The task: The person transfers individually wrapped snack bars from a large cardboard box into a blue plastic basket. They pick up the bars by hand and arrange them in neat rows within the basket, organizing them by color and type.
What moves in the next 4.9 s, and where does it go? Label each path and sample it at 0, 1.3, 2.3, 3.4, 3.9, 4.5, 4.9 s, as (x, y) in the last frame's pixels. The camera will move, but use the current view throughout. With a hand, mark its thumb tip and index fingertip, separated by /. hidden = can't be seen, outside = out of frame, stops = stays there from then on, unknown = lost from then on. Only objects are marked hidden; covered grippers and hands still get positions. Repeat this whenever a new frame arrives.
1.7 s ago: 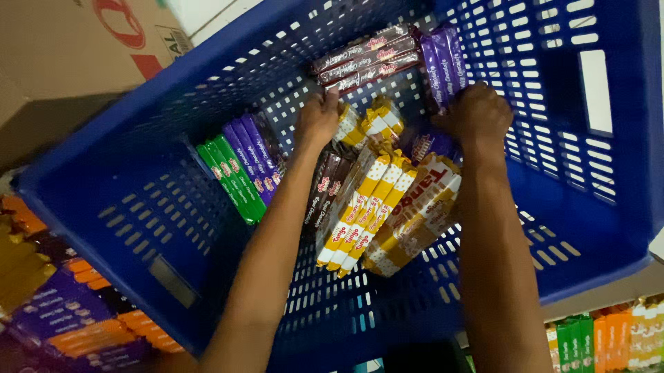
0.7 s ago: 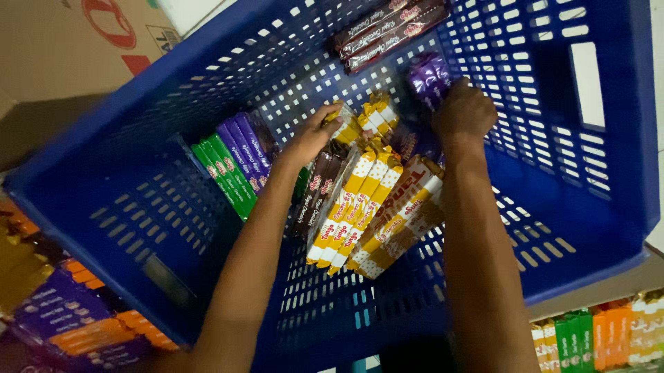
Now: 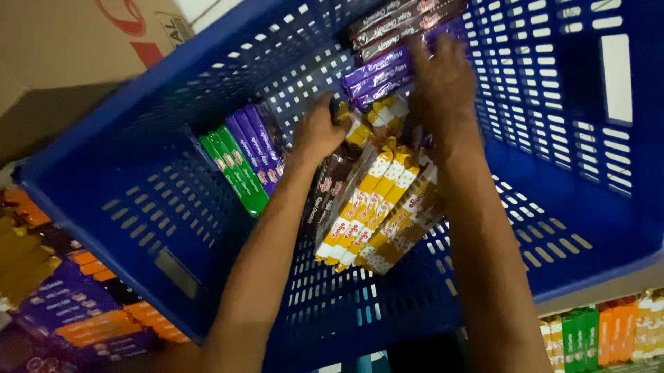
purple wafer bundle: (257, 147) (257, 147) (257, 147) (257, 147) (269, 153) (294, 110) (305, 83)
yellow and white Tango wafer bundle: (366, 205) (366, 205) (356, 219) (374, 214) stops
yellow and white Tango wafer bundle: (405, 220) (405, 220) (408, 228) (412, 236) stops
left hand: (352, 122)/(337, 98) (327, 148)/(332, 135) (318, 134)/(330, 138) (285, 156)/(276, 131) (279, 139)/(237, 119) (306, 144)/(301, 83) (292, 106)/(304, 70)
right hand: (427, 83)/(414, 37) (396, 131)/(403, 131) (374, 261)/(347, 210) (362, 224)/(375, 177) (357, 224)/(376, 172) (359, 214)/(364, 150) (359, 214)/(366, 145)

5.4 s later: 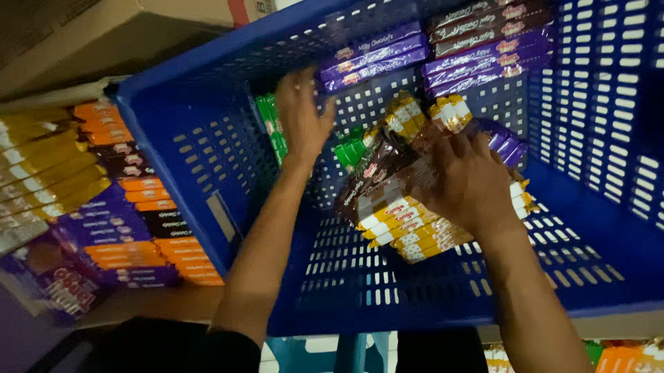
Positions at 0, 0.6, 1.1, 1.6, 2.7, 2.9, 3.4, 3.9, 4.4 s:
green wafer bundle: (272, 126) (300, 138) (322, 132) (351, 104) (360, 92) (358, 100) stops
yellow and white Tango wafer bundle: (413, 201) (427, 212) (425, 211) (418, 208) (398, 202) (392, 201) stops
left hand: (332, 102)/(314, 72) (314, 138)/(273, 104) (324, 172)/(295, 123) (357, 120)/(375, 85) (347, 111)/(335, 86) (325, 118)/(319, 123) (326, 120)/(329, 118) (333, 118)/(333, 117) (327, 116)/(326, 114)
right hand: (408, 190)/(431, 130) (406, 195)/(440, 158) (407, 195)/(439, 155) (409, 196)/(434, 147) (439, 171)/(470, 157) (412, 133)/(437, 122) (419, 114)/(434, 118) (387, 120)/(428, 121) (424, 123)/(431, 133)

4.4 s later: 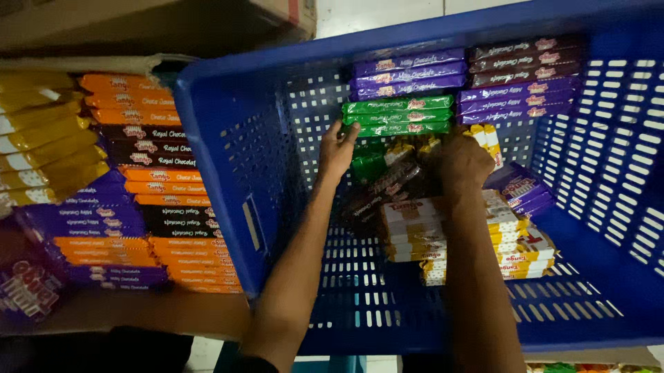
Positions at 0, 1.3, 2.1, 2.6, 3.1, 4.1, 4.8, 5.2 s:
green wafer bundle: (397, 116) (413, 115) stops
green wafer bundle: (369, 164) (368, 158) (363, 168) (352, 158) (344, 151) (326, 120) (337, 116) (338, 124)
brown chocolate wafer bundle: (387, 194) (387, 194) (387, 194) (387, 194) (387, 194) (374, 189) stops
left hand: (356, 126)/(351, 123) (381, 155)/(360, 141) (376, 178)/(358, 164) (354, 161)/(334, 154) (366, 162)/(348, 157) (353, 138)/(308, 116) (354, 145)/(314, 125) (359, 153)/(334, 147)
right hand: (454, 148)/(456, 158) (498, 172)/(519, 162) (559, 266)/(553, 260) (518, 267)/(511, 255) (415, 222)/(407, 200) (399, 231)/(396, 189) (394, 221)/(393, 190) (396, 205)/(406, 175)

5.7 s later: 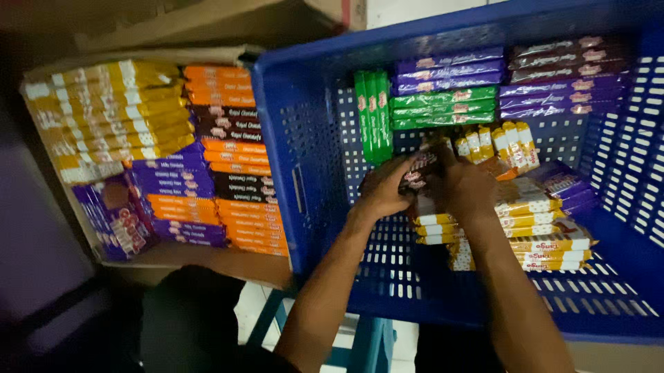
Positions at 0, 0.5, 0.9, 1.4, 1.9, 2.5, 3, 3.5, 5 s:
brown chocolate wafer bundle: (411, 173) (395, 172) (346, 143) (349, 145) (351, 129) (350, 131) (347, 121) stops
yellow and white Tango wafer bundle: (488, 214) (488, 214) (488, 214) (488, 214) (488, 214) (488, 214) (488, 214) (481, 216) (401, 188)
orange Tango wafer bundle: (500, 170) (500, 170) (500, 170) (500, 170) (500, 170) (500, 170) (500, 170) hidden (458, 202)
left hand: (413, 204)/(420, 159) (394, 207)/(378, 174) (366, 174)/(327, 144) (370, 181)/(334, 153) (366, 160)/(339, 129) (349, 163)/(360, 171) (360, 147)/(372, 161) (441, 177)/(438, 179) (403, 218)/(383, 185)
right hand: (435, 182)/(441, 157) (440, 197)/(458, 153) (451, 187)/(454, 170) (454, 191)/(454, 172) (452, 192)/(452, 172) (448, 190)/(450, 171) (439, 193)/(445, 168) (481, 163)/(494, 165) (472, 189)/(483, 169)

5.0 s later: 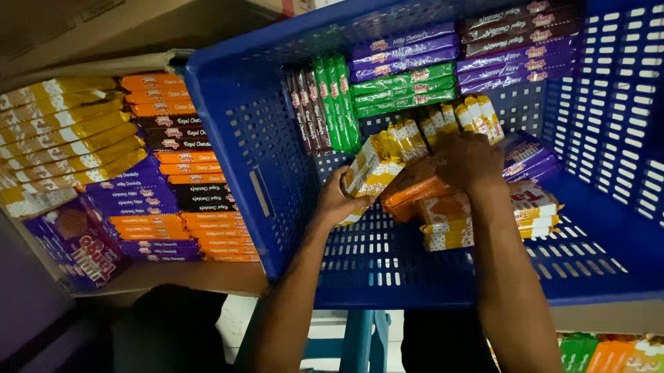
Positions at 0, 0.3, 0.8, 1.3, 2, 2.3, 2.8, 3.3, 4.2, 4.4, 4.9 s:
yellow and white Tango wafer bundle: (370, 176) (376, 175) (363, 180) (350, 192) (346, 190) (349, 198) (341, 192) (351, 211) (351, 215) (342, 215) (324, 206)
left hand: (374, 206)/(352, 175) (383, 201)/(357, 173) (378, 188)/(366, 186) (359, 191)/(356, 205) (356, 190)/(351, 195) (337, 181)/(356, 200) (335, 165)/(350, 182) (350, 194)/(350, 204) (387, 217)/(367, 203) (361, 228)/(348, 214) (342, 228)/(337, 204)
right hand: (437, 170)/(446, 148) (441, 156)/(469, 144) (445, 157)/(469, 143) (448, 158)/(470, 149) (448, 157)/(469, 150) (445, 158)/(469, 148) (443, 158)/(469, 147) (445, 161)/(470, 150) (444, 153)/(461, 145) (430, 161)/(451, 140) (428, 164)/(447, 149)

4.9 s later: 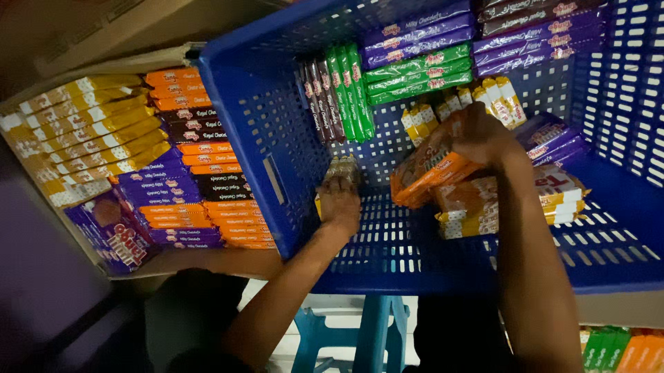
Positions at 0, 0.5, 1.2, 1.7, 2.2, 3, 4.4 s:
yellow and white Tango wafer bundle: (337, 190) (334, 192) (300, 206) (291, 208) (292, 224) (292, 224) (304, 207)
orange Tango wafer bundle: (439, 161) (393, 144) (353, 171) (348, 164) (376, 154) (330, 195) (333, 180)
left hand: (357, 213)/(352, 189) (364, 239)/(352, 208) (352, 228)/(345, 206) (355, 234)/(345, 207) (374, 200)/(361, 135) (315, 221)/(322, 172) (320, 173)/(326, 160)
right hand: (442, 144)/(463, 129) (416, 156)/(421, 124) (353, 193)/(368, 165) (341, 186)/(362, 156) (357, 182)/(386, 146) (328, 169)/(338, 164) (327, 143)/(323, 146)

